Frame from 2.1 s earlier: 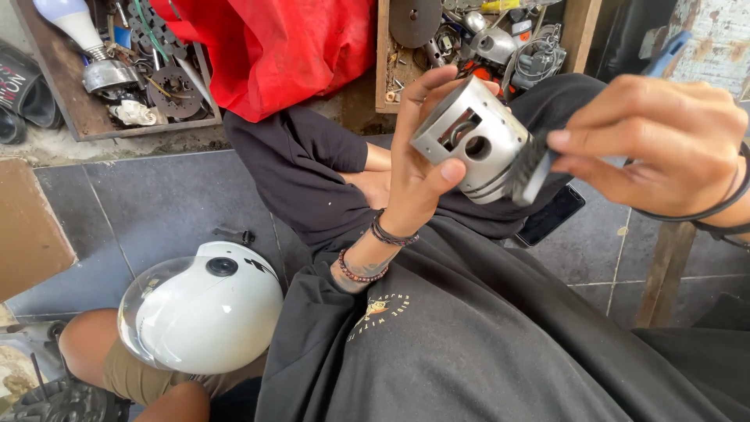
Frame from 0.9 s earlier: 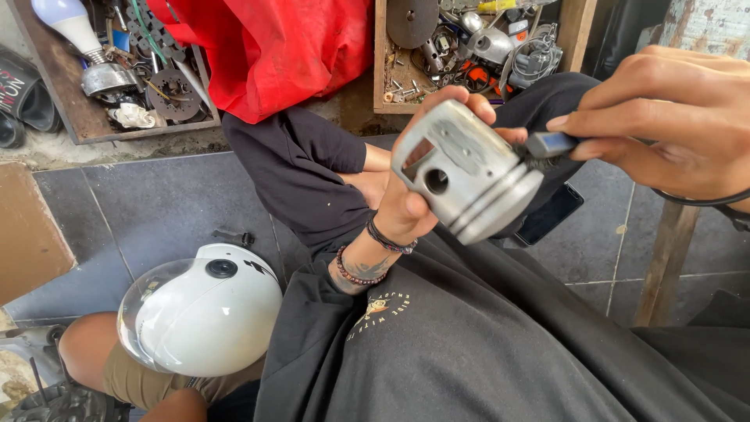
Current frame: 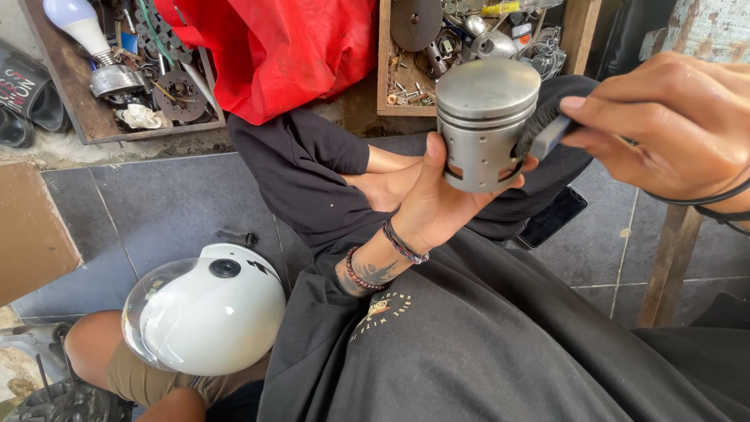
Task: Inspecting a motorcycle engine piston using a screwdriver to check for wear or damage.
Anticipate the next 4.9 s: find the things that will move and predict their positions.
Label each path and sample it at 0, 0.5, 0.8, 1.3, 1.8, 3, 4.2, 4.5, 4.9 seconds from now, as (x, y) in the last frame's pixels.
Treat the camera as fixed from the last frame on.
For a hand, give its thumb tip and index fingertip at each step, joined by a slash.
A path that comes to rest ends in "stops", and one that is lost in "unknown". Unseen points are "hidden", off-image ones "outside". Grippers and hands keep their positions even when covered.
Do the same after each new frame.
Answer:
silver engine piston: (485, 123) (480, 146) (496, 149) (489, 161) (502, 174) (487, 152) (486, 175) (468, 183) (343, 173)
blue-handled brush: (604, 108) (604, 103) (600, 121) (613, 104) (622, 120) (605, 121) (610, 148) (603, 126) (583, 43)
left hand: (431, 140)/(501, 117) (448, 166)/(483, 108) (485, 179)/(472, 103) (484, 211)/(477, 129) (500, 237)/(495, 137) (521, 219)/(458, 103) (479, 237)/(485, 118) (455, 248)/(469, 134) (313, 229)/(365, 108)
right hand: (559, 121)/(576, 109) (569, 113)/(575, 102) (565, 141)/(589, 122) (570, 123)/(603, 107) (588, 138)/(631, 110) (585, 145)/(611, 121) (559, 160)/(586, 156) (561, 141)/(588, 130) (577, 45)/(610, 50)

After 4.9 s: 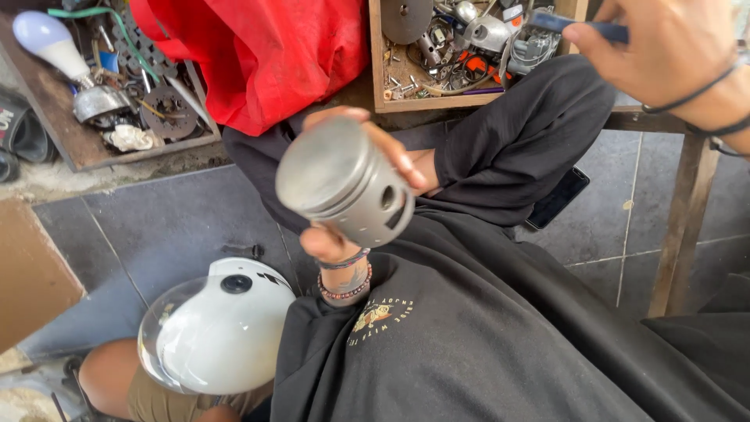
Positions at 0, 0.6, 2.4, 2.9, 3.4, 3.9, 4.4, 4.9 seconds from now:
silver engine piston: (343, 182) (282, 172) (325, 144) (320, 147) (353, 143) (406, 114) (427, 110) (448, 140)
blue-handled brush: (592, 28) (375, 44) (392, 73) stops
yellow-handled screwdriver: outside outside hidden hidden outside (550, 147) (689, 114) (640, 203)
left hand: (315, 243)/(361, 111) (232, 210)/(289, 118) (280, 162)/(332, 89) (281, 162)/(332, 96) (316, 152)/(378, 104) (367, 94)/(435, 57) (420, 138)/(445, 26) (442, 176)/(452, 62)
right hand: (576, 24)/(611, 28) (415, 68)/(408, 65) unknown

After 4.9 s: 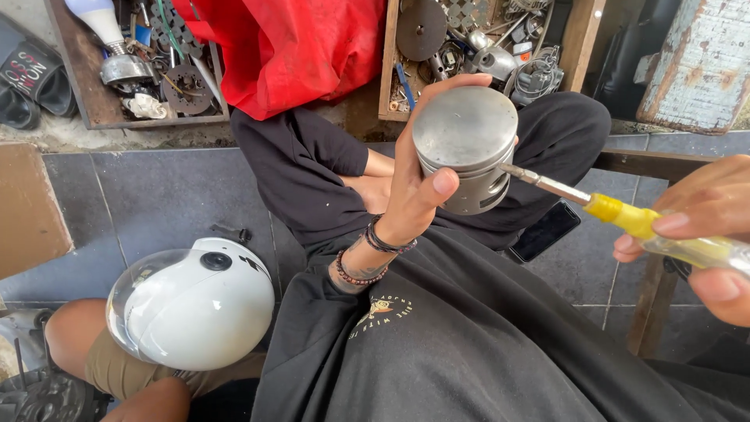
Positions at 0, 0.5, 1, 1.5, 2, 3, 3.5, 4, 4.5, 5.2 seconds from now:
silver engine piston: (465, 148) (467, 156) (495, 171) (482, 183) (482, 204) (520, 224) (473, 199) (498, 191) (511, 176) (493, 151)
yellow-handled screwdriver: (633, 218) (626, 221) (609, 249) (642, 239) (662, 255) (609, 266) (649, 262) (640, 270) (672, 255) (624, 260)
left hand: (458, 177)/(476, 81) (459, 178)/(484, 89) (474, 187)/(525, 108) (446, 176)/(534, 124) (431, 168)/(487, 181) (491, 198)/(582, 189) (433, 197)/(525, 149) (456, 197)/(516, 131) (521, 237)/(496, 103) (521, 201)/(467, 101)
right hand: (696, 269)/(661, 227) (679, 247)/(644, 214) (651, 283)/(635, 243) (702, 269)/(665, 232) (712, 283)/(680, 250) (632, 301)/(635, 273) (702, 299)/(685, 261) (697, 306)/(663, 270) (677, 297)/(684, 239) (677, 299)/(661, 262)

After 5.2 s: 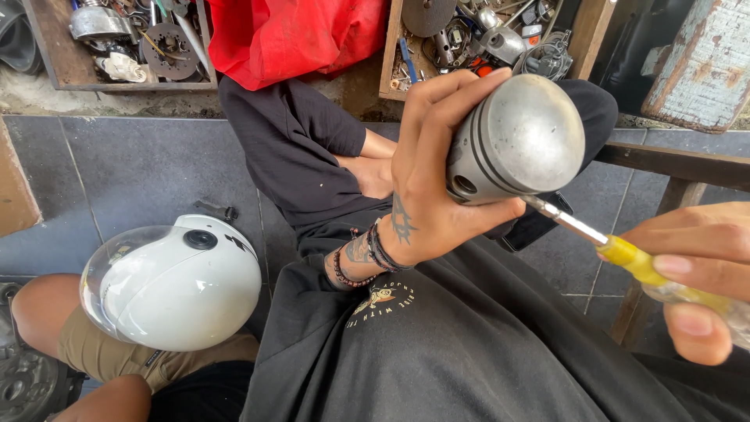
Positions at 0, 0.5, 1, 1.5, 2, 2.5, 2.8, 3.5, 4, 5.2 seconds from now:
silver engine piston: (516, 141) (522, 154) (483, 125) (522, 156) (526, 157) (525, 152) (477, 123) (493, 125) (483, 122) (462, 135)
yellow-handled screwdriver: (633, 260) (640, 259) (708, 231) (689, 233) (667, 257) (655, 221) (633, 248) (614, 233) (596, 247) (587, 253)
left hand: (539, 196)/(493, 83) (534, 214)/(518, 87) (484, 185)/(474, 57) (474, 185)/(513, 86) (535, 224)/(522, 93) (540, 189)/(508, 112) (494, 154)/(462, 113) (500, 149)/(516, 161) (492, 145)/(504, 160) (485, 186)/(437, 107)
right hand: (684, 302)/(671, 264) (689, 311)/(683, 264) (711, 308)/(694, 230) (721, 314)/(722, 235) (689, 294)/(711, 246) (690, 256)/(697, 218) (622, 280)/(637, 275) (603, 266)/(616, 251) (592, 280)/(588, 269) (583, 273)/(579, 268)

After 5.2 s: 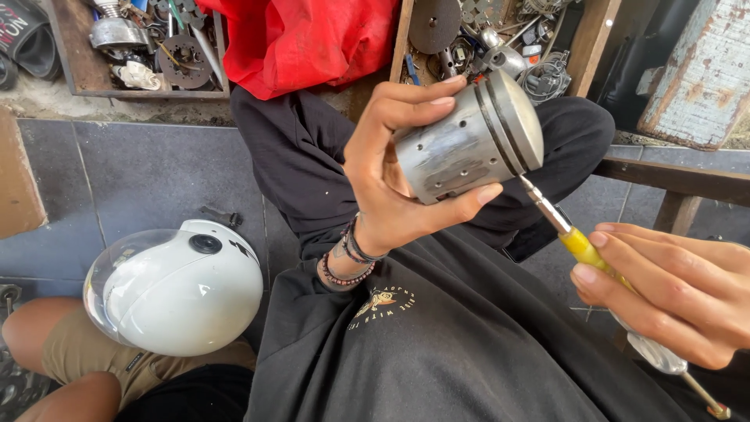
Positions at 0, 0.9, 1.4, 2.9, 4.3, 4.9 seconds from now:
silver engine piston: (469, 137) (481, 146) (482, 145) (500, 148) (469, 190) (510, 227)
yellow-handled screwdriver: (588, 256) (590, 266) (588, 267) (620, 274) (692, 232) (709, 249)
left hand: (491, 187)/(447, 109) (483, 183)/(464, 108) (472, 176)/(470, 99) (512, 173)/(513, 173) (474, 240)/(494, 139) (534, 273)/(552, 197)
right hand: (584, 276)/(580, 270) (596, 288)/(582, 287) (590, 287)/(578, 287) (599, 296)/(612, 294) (721, 242)/(690, 232) (705, 263)/(697, 241)

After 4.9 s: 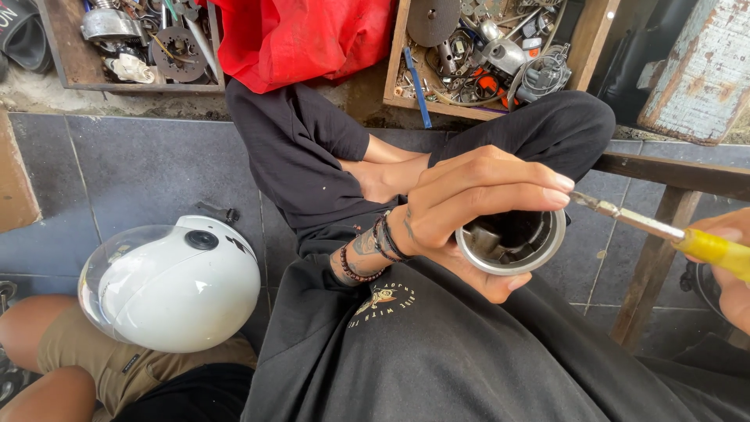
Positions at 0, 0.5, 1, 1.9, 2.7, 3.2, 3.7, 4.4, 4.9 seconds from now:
silver engine piston: (511, 229) (510, 231) (452, 159) (472, 174) (483, 178) (479, 172) (501, 157) (499, 150) (489, 168)
yellow-handled screwdriver: (709, 249) (706, 250) (692, 247) (656, 262) (642, 280) (672, 251) (678, 256) (691, 247) (695, 259)
left hand: (534, 276)/(553, 199) (532, 276)/(554, 200) (401, 151)/(459, 57) (505, 223)/(453, 131) (511, 224)/(462, 132) (502, 211)/(454, 123) (493, 179)/(474, 95) (493, 170)/(472, 111) (461, 181)/(465, 115)
right hand: (705, 262)/(697, 240) (700, 277)/(706, 239) (714, 268)/(701, 238) (680, 276)/(681, 259) (726, 332)/(676, 277) (711, 243)/(662, 247) (692, 280)/(693, 249) (714, 243)/(688, 246) (718, 251)/(681, 257)

